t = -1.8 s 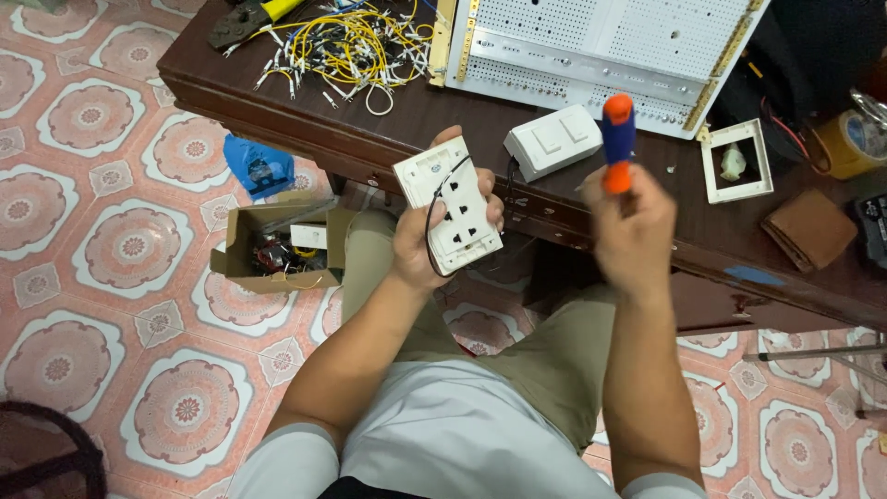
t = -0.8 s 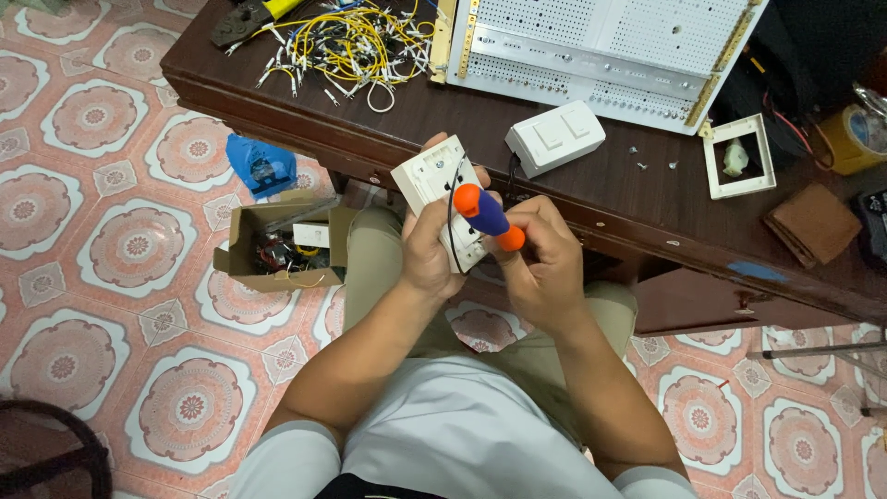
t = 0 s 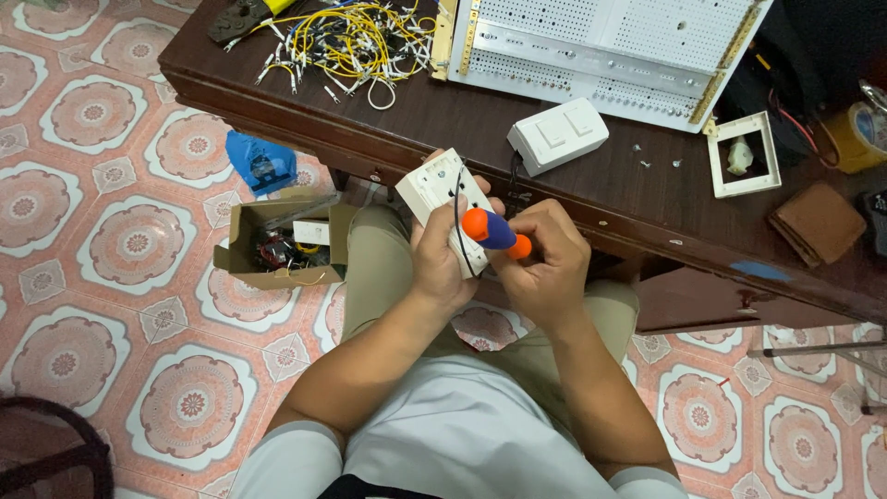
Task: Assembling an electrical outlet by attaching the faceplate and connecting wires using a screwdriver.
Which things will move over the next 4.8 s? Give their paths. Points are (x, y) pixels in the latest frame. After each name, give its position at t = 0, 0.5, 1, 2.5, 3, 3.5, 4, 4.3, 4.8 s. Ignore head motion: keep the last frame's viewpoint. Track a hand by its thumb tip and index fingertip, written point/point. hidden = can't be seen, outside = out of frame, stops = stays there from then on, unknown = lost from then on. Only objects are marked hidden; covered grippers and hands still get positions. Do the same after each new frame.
white electrical outlet box with black wires: (446, 208) (453, 209) (457, 211) (459, 201) stops
orange and blue screwdriver: (502, 237) (509, 231) (519, 234) (624, 221) (590, 210) (594, 204) (589, 198) (592, 207) (597, 209)
left hand: (458, 188)/(479, 173) (465, 191)/(466, 176) (466, 189)/(483, 172) (463, 183)/(493, 165) (468, 176)/(495, 157) stops
right hand: (497, 231)/(500, 234) (487, 234)/(503, 228) (492, 241)/(508, 233) (541, 221)/(554, 222) (521, 228)/(536, 217) (506, 225)/(524, 218) (513, 216)/(524, 211) (509, 224)/(525, 210) (506, 228)/(527, 217)

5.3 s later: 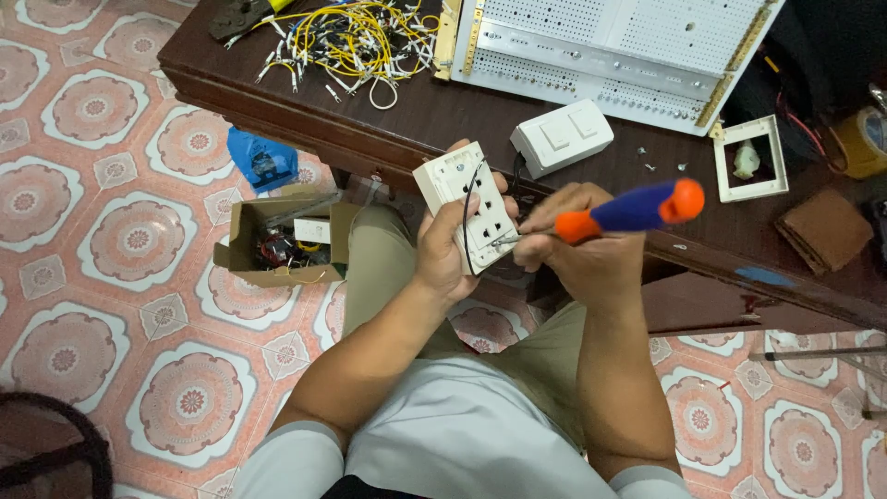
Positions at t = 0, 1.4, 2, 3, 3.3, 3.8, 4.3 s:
white electrical outlet box with black wires: (467, 207) (467, 207) (469, 209) (464, 211) (466, 211) (457, 201) (436, 206)
orange and blue screwdriver: (600, 220) (592, 220) (594, 224) (571, 210) (591, 213) (613, 245) (630, 272)
left hand: (471, 186)/(498, 168) (477, 188)/(500, 168) (481, 189)/(502, 168) (477, 200)/(482, 157) (476, 193)/(496, 165) (466, 192)/(463, 140) (405, 211)/(462, 131)
right hand: (514, 240)/(529, 244) (514, 238)/(526, 227) (517, 240)/(529, 229) (516, 237)/(514, 227) (525, 234)/(530, 219) (647, 258)/(582, 217) (612, 268)/(682, 222)

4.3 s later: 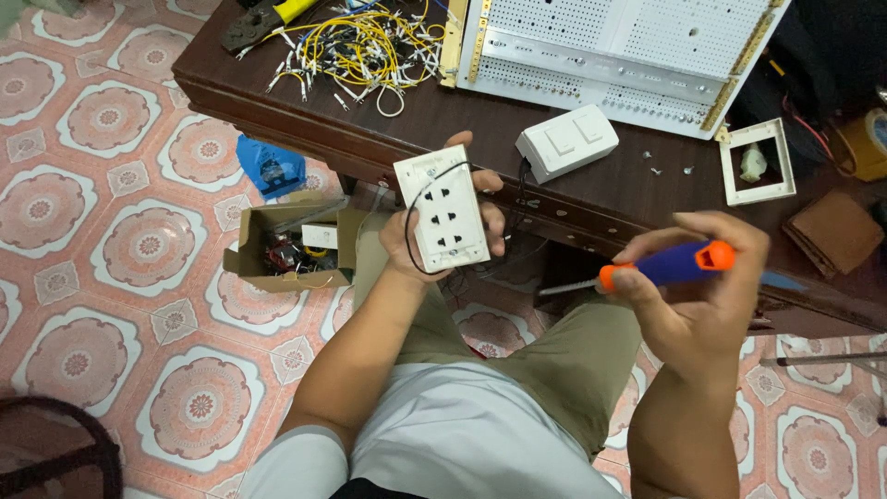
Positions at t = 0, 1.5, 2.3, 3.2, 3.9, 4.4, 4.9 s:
white electrical outlet box with black wires: (442, 209) (431, 193) (456, 213) (419, 182) (505, 287) (422, 209) (412, 196)
orange and blue screwdriver: (635, 274) (560, 275) (649, 256) (781, 228) stops
left hand: (412, 214)/(468, 136) (460, 210)/(437, 119) (483, 251)/(468, 154) (399, 183)/(431, 154) (521, 303)/(539, 242) (413, 259)/(416, 141) (405, 225)/(402, 135)
right hand: (617, 270)/(687, 224) (556, 284)/(571, 268) (651, 268)/(664, 251) (762, 236)/(800, 227) (566, 283)/(543, 179) (459, 263)/(449, 235) (489, 256)/(485, 241)

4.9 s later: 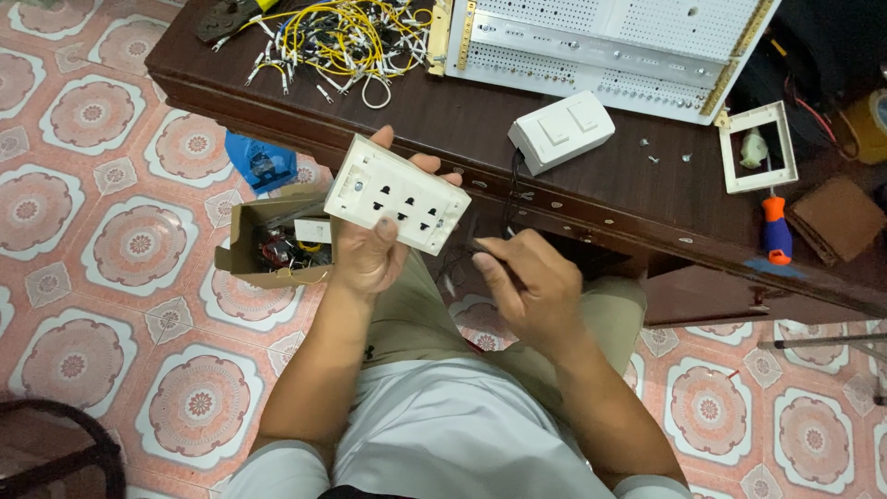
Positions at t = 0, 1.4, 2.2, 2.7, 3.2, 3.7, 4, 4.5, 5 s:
white electrical outlet box with black wires: (398, 195) (385, 208) (446, 207) (485, 221) (481, 227) (463, 232) (475, 234) (475, 240) (410, 211)
white rectangular faceplate frame: (758, 147) (758, 147) (834, 128) (492, 222) (486, 233) (463, 239) (474, 238) (472, 247) (409, 218)
left hand: (391, 227)/(386, 131) (363, 196)/(395, 175) (419, 203)/(441, 176) (470, 223)/(461, 165) (460, 226)/(476, 179) (427, 195)/(467, 192) (446, 195)/(470, 171) (451, 192)/(460, 176) (390, 193)/(393, 162)
right hand: (480, 255)/(476, 240) (502, 307)/(513, 271) (834, 172)/(836, 167) (501, 272)/(497, 270) (516, 268)/(517, 236) (490, 276)/(493, 253) (482, 281)/(507, 251) (476, 288)/(516, 253) (470, 279)/(474, 249)

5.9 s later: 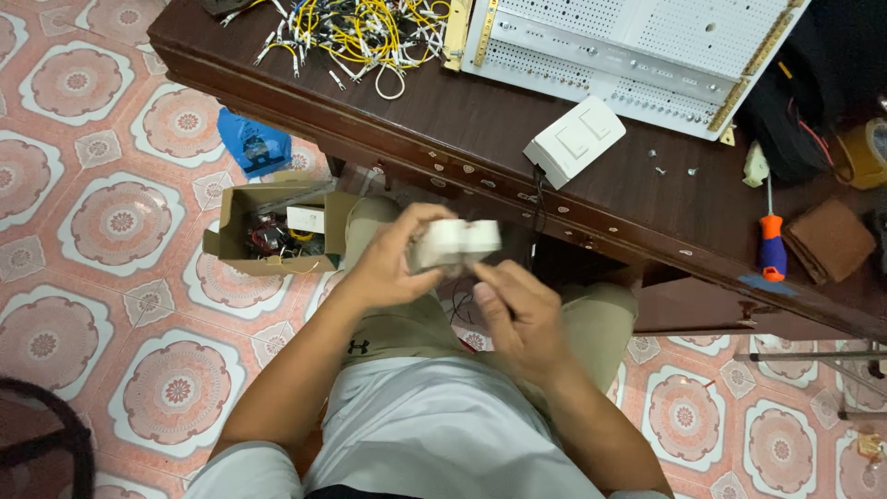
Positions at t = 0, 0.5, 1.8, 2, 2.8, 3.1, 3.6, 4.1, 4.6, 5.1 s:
white electrical outlet box with black wires: (455, 243) (435, 233) (460, 230) (466, 239) (463, 221) (440, 220) (476, 265) (471, 256) (481, 259) (474, 256)
white rectangular faceplate frame: (452, 255) (434, 244) hidden hidden hidden hidden hidden hidden hidden hidden
left hand: (454, 268)/(448, 223) (445, 236)/(438, 195) (479, 289)/(496, 291) (483, 296)/(499, 304) (449, 226)/(426, 150) (460, 227)/(411, 144) (486, 284)/(482, 198) (482, 263)/(473, 191) (487, 262)/(483, 195) (471, 250)/(476, 196)
right hand: (481, 282)/(466, 261) (497, 278)/(490, 264) (539, 272)/(523, 288) (538, 263)/(525, 276) (523, 286)/(515, 299) (484, 298)/(494, 288) (516, 241)/(522, 242) (516, 226)/(507, 229) (523, 242)/(511, 239) (522, 249)/(507, 244)

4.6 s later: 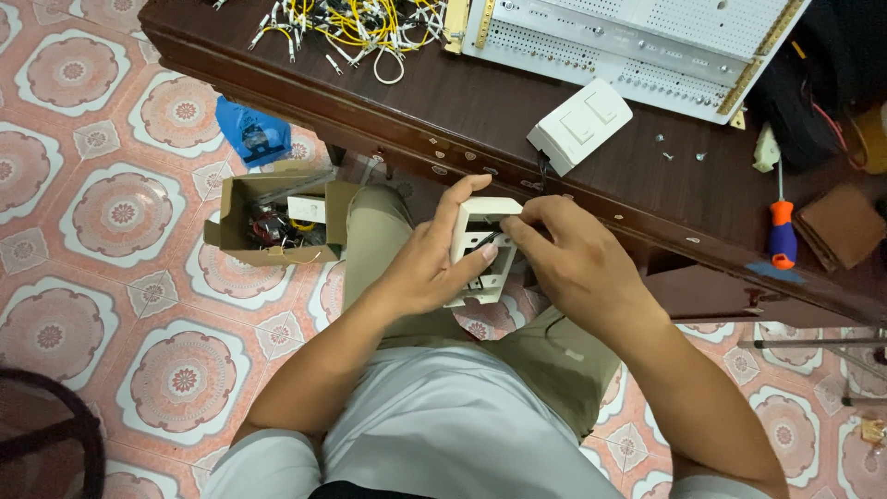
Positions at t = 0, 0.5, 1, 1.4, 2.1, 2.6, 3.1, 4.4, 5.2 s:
white electrical outlet box with black wires: (484, 248) (476, 245) (444, 211) (418, 183) (455, 186) (445, 176) (435, 187) (485, 227) (460, 217)
left hand: (490, 251)/(485, 182) (473, 239)/(478, 183) (450, 191)/(441, 152) (431, 173)/(371, 132) (486, 238)/(381, 118) (473, 220)/(372, 125) (467, 222)/(365, 156) (475, 238)/(456, 178) (456, 208)/(434, 189)
right hand: (526, 231)/(514, 227) (525, 237)/(510, 232) (534, 227)/(504, 217) (506, 252)/(499, 245) (513, 215)/(526, 219) (504, 204)/(508, 206) (512, 224)/(507, 203) (541, 217)/(540, 213) (534, 221)/(527, 218)

